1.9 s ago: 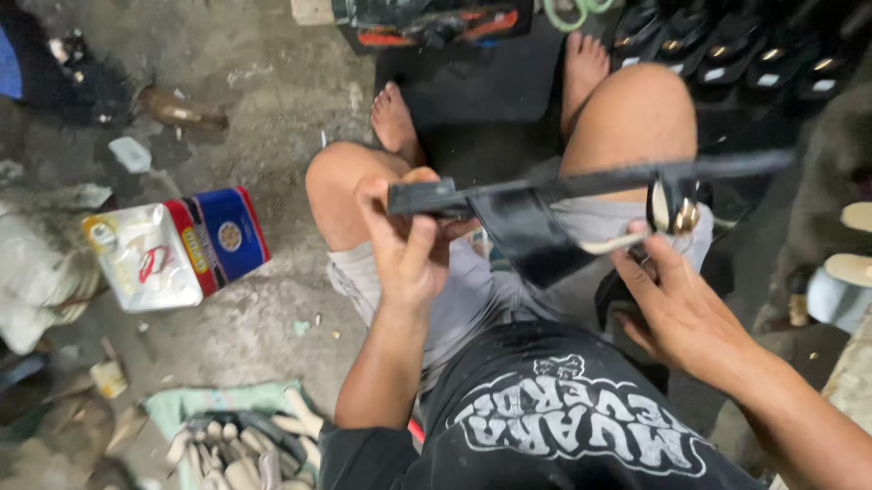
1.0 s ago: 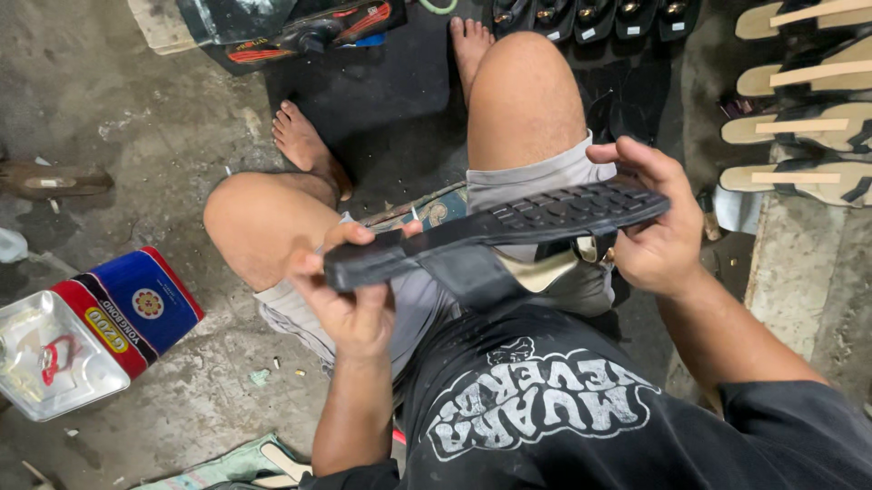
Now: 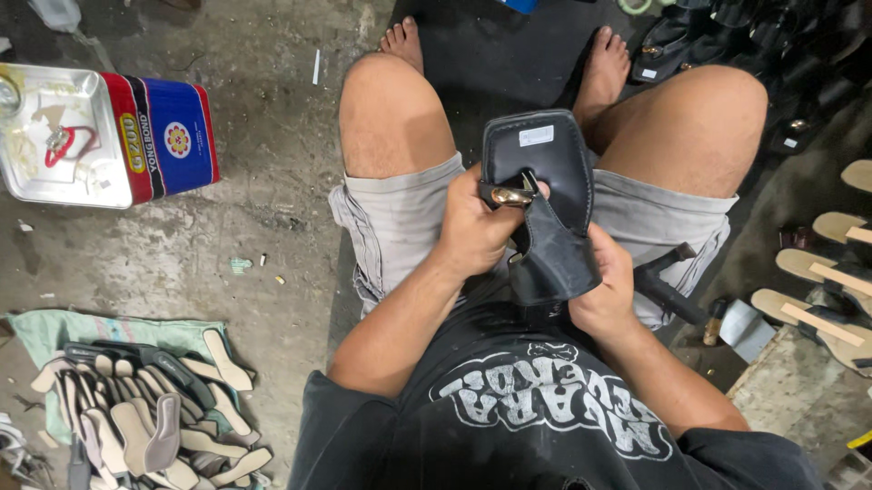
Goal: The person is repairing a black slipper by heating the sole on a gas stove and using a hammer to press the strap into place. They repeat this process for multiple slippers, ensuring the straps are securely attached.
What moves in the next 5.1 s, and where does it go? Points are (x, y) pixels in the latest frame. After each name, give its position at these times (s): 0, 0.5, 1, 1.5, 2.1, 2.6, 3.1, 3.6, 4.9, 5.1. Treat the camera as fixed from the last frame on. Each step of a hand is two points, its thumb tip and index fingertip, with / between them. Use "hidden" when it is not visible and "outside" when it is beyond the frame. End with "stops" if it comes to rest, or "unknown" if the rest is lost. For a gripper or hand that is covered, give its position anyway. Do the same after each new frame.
black slipper with gold buckle: (542, 211) (532, 237) (531, 252) (524, 225) (555, 170) (557, 178) (521, 219) (499, 195) (274, 157) (274, 157)
left hand: (534, 200)/(537, 180) (516, 201)/(531, 172) (522, 203)/(540, 180) (520, 164)/(538, 135) (528, 167)/(537, 163) (526, 178)/(529, 168) (487, 180)/(516, 120) (486, 80)/(515, 61) (338, 156)/(332, 171) (347, 162)/(297, 176)
right hand: (551, 252)/(550, 218) (561, 267)/(556, 253) (559, 269)/(546, 251) (566, 269)/(536, 262) (538, 251)/(537, 238) (555, 257)/(544, 242) (539, 286)/(539, 266) (541, 286)/(537, 242) (429, 367)/(430, 337) outside/(432, 427)

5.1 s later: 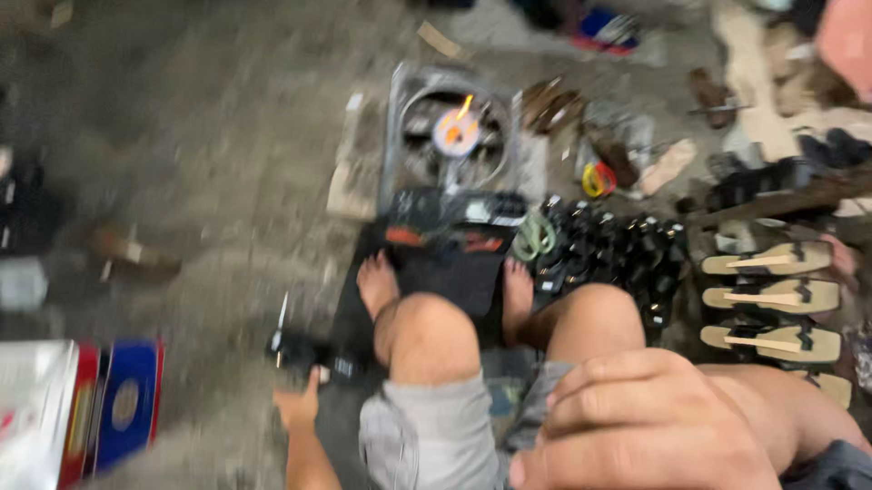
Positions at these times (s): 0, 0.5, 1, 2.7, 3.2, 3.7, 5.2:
black slipper with gold buckle: (308, 358) (305, 346) (764, 243) hidden (644, 227) hidden hidden
left hand: (322, 355)/(264, 377) (305, 331)/(259, 327) (546, 303)/(530, 279) (685, 318)/(682, 309) (695, 322)/(690, 314) (565, 208)/(582, 174) (502, 205)/(512, 162)
right hand: (630, 489)/(573, 454) (707, 378)/(729, 367) (636, 347)/(680, 268) unknown

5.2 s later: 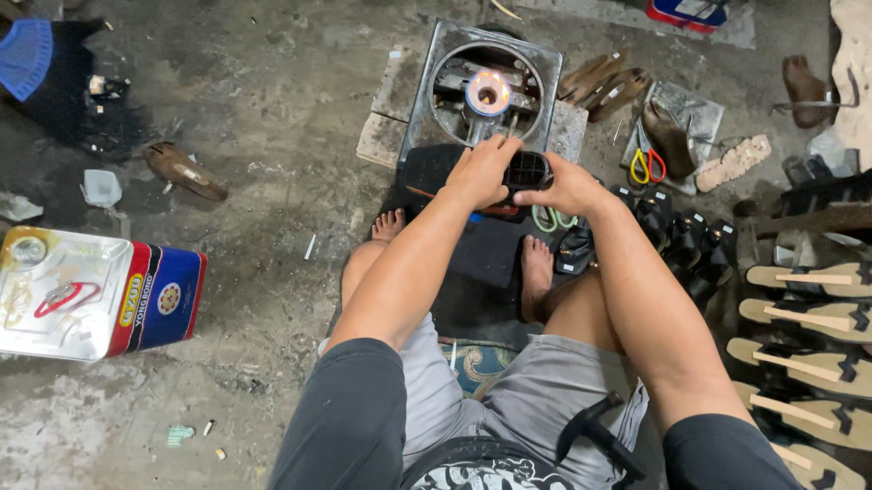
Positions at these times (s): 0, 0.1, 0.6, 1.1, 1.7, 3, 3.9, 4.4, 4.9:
black rubber outsole: (470, 170) (466, 166) (478, 156) (486, 166) (497, 125) (508, 125) (583, 313) (542, 342) (573, 335)
black slipper upper with tan underside: (763, 462) (763, 462) (763, 462) (763, 462) (763, 462) (763, 462) (763, 462) (739, 416) (714, 369)
left hand: (501, 190)/(516, 148) (501, 186)/(516, 140) (476, 127)/(490, 109) (493, 174)/(478, 117) (445, 121)/(408, 58) (475, 160)/(469, 143) (532, 271)/(527, 266) (497, 310)/(493, 303) (513, 311)/(509, 293)
right hand: (520, 202)/(536, 171) (521, 213)/(534, 176) (523, 205)/(530, 166) (521, 191)/(537, 126) (532, 166)/(556, 123) (545, 145)/(566, 96) (751, 360)/(763, 358) unknown

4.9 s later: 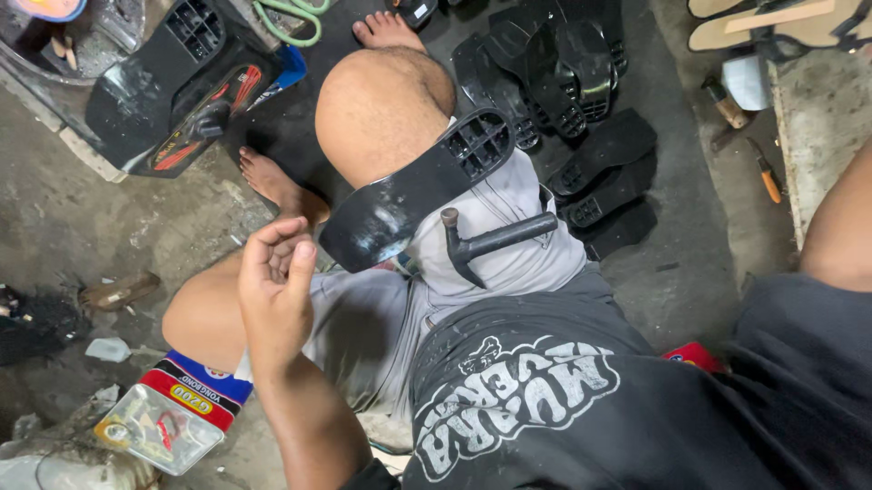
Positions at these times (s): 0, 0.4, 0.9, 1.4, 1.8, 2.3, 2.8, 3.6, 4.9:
black slipper upper with tan underside: outside outside (312, 126) (119, 233) (54, 225) hidden hidden (169, 246) (302, 318)
left hand: (306, 243)/(293, 222) (481, 232)/(454, 176) (415, 188)/(413, 185) (144, 281)/(227, 150) (231, 291)/(113, 143) (252, 127)/(194, 84) (253, 130)/(211, 97) (61, 234)/(16, 187) (277, 264)/(256, 222)

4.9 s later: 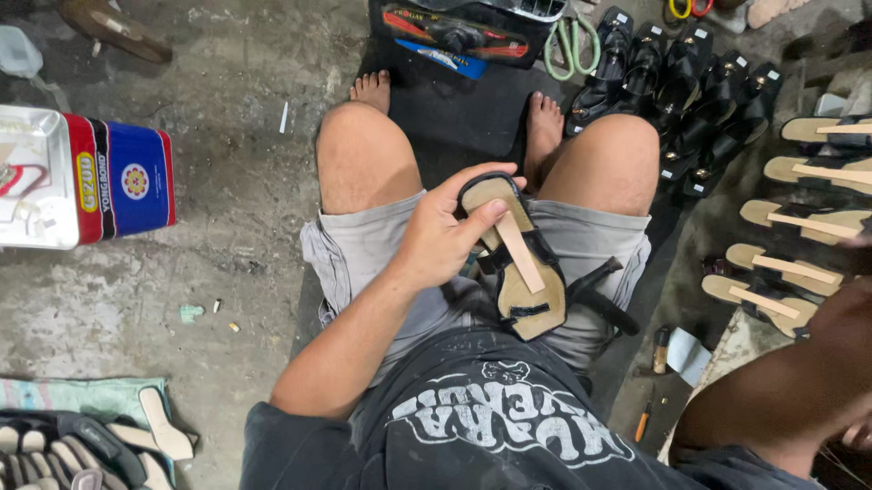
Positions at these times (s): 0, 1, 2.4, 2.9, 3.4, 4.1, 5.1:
black rubber outsole: hidden (545, 279) (595, 237) (588, 236) (592, 232) (583, 256) (562, 264)
black slipper upper with tan underside: (515, 256) (509, 282) (589, 193) (582, 195) (603, 189) (575, 237) (577, 229)
left hand: (503, 205)/(510, 168) (466, 225)/(540, 182) (482, 254)/(472, 189) (549, 266)/(538, 197) (541, 255)/(549, 213) (568, 267)/(577, 217) (551, 250)/(557, 230)
right hand: (811, 239)/(829, 226) (567, 263)/(572, 223) (664, 239)/(673, 224) (620, 208)/(633, 198) (625, 206)/(648, 194) (615, 259)/(620, 250) (625, 248)/(630, 238)

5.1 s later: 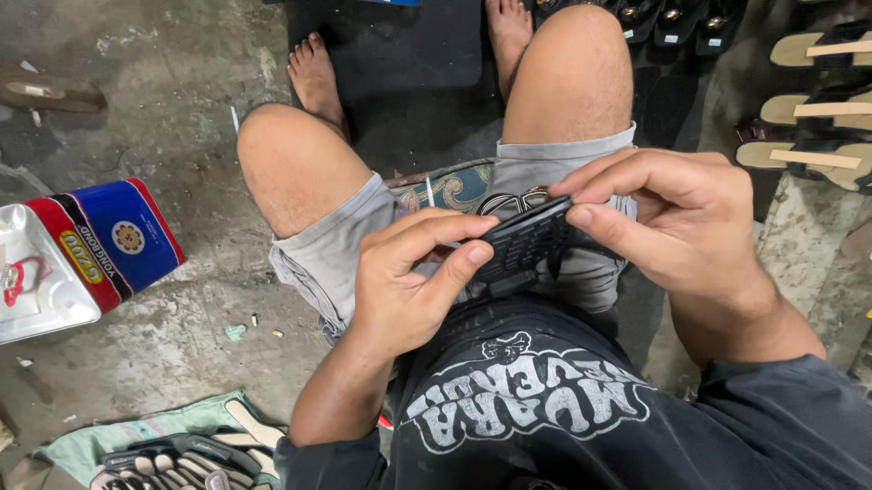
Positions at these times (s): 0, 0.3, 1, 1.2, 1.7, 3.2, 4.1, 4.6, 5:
black rubber outsole: (518, 245) (527, 252) (518, 171) (492, 139) (480, 154) (478, 195) (505, 198) (517, 193) (685, 244)
black slipper upper with tan underside: (515, 207) (532, 212) (503, 188) (481, 165) (465, 187) (470, 218) (508, 215) (521, 205) (686, 281)
left hand: (487, 244)/(488, 218) (513, 226)/(509, 213) (492, 198)/(476, 161) (589, 273)/(585, 237) (573, 349)/(568, 306) (553, 218)/(561, 196) (568, 221)/(550, 214) (585, 220)/(559, 192) (656, 280)/(657, 214)
right hand: (581, 209)/(584, 195) (579, 224)/(622, 169) (582, 180)/(606, 141) (589, 169)/(614, 126) (597, 189)/(617, 163) (561, 218)/(576, 185) (593, 227)/(594, 190) (612, 221)/(597, 187) (761, 316)/(751, 251)

